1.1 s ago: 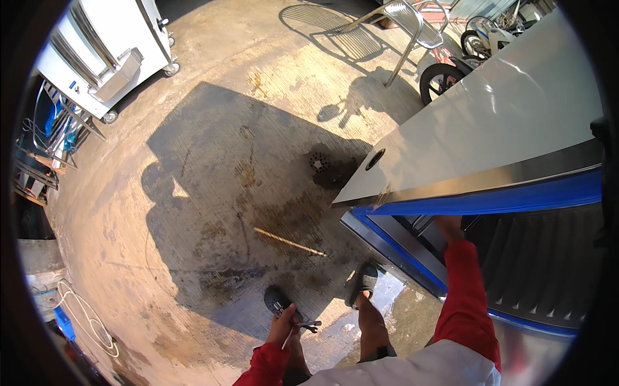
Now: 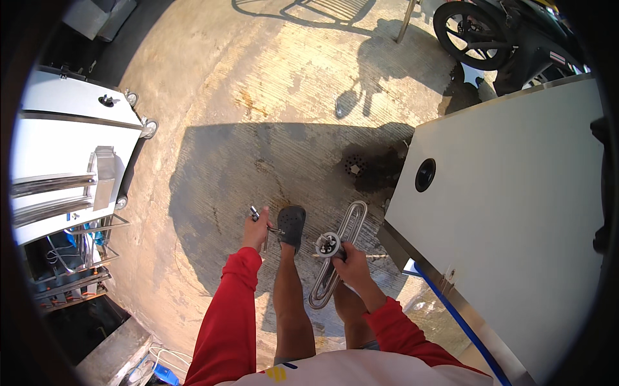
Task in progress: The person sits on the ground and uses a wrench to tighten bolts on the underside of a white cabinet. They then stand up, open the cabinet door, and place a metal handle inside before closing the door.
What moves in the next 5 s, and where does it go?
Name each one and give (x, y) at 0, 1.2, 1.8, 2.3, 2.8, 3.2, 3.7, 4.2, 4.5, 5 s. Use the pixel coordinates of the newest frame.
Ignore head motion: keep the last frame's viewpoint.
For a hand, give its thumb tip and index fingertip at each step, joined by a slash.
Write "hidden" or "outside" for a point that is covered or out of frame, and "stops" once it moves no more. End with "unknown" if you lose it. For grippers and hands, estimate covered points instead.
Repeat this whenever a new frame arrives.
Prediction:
looped metal heating element: (338, 255) (316, 130) stops
bunch of metal wrenches: (261, 224) (284, 125) stops
large black ring grommet: (425, 175) (425, 175) (425, 175) (425, 175) (430, 175) (429, 177) (430, 176) (430, 174) (430, 176) (412, 173)
small round black cap: hidden (358, 167) (340, 139) (337, 134) stops
left hand: (266, 206)/(268, 226) (267, 104)/(265, 113) (308, 114)/(310, 123) (395, 160)/(393, 160) (428, 192)/(431, 190) (421, 199)/(428, 187) (414, 161)/(409, 165) (414, 166)/(410, 171) (422, 178)/(420, 171) (406, 179)/(411, 170)
right hand: (336, 258)/(340, 250) (355, 169)/(367, 167) (334, 148)/(345, 142) (400, 184)/(417, 191) (410, 201)/(423, 202) (410, 210)/(420, 209) (414, 177)/(425, 177) (420, 175)/(427, 177) (423, 177)/(427, 180) (404, 172)/(411, 173)

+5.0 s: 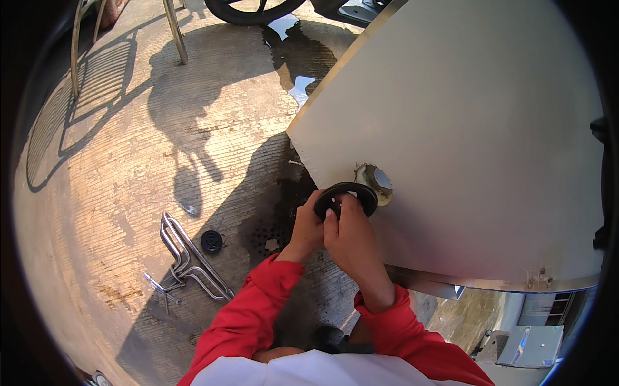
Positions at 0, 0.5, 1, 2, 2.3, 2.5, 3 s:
bunch of metal wrenches: (161, 290) (161, 290) (161, 290) (161, 290) (157, 286) (163, 286) (168, 312)
large black ring grommet: (345, 202) (276, 260) (215, 306) (169, 327) (161, 340) (160, 342) (182, 342)
small round black cap: (211, 241) (211, 241) (214, 243) (191, 339) (186, 362) (186, 370) (205, 377)
left hand: (339, 209)/(332, 192) (268, 257)/(277, 254) (209, 307)/(222, 301) (174, 328)/(183, 325) (170, 340)/(175, 338) (169, 345)/(177, 343) (191, 342)/(202, 350)
right hand: (331, 210)/(339, 198) (286, 255)/(283, 245) (217, 242)/(216, 228) (187, 337)/(182, 330) (173, 297)/(166, 292) (174, 297)/(173, 294) (178, 313)/(173, 309)

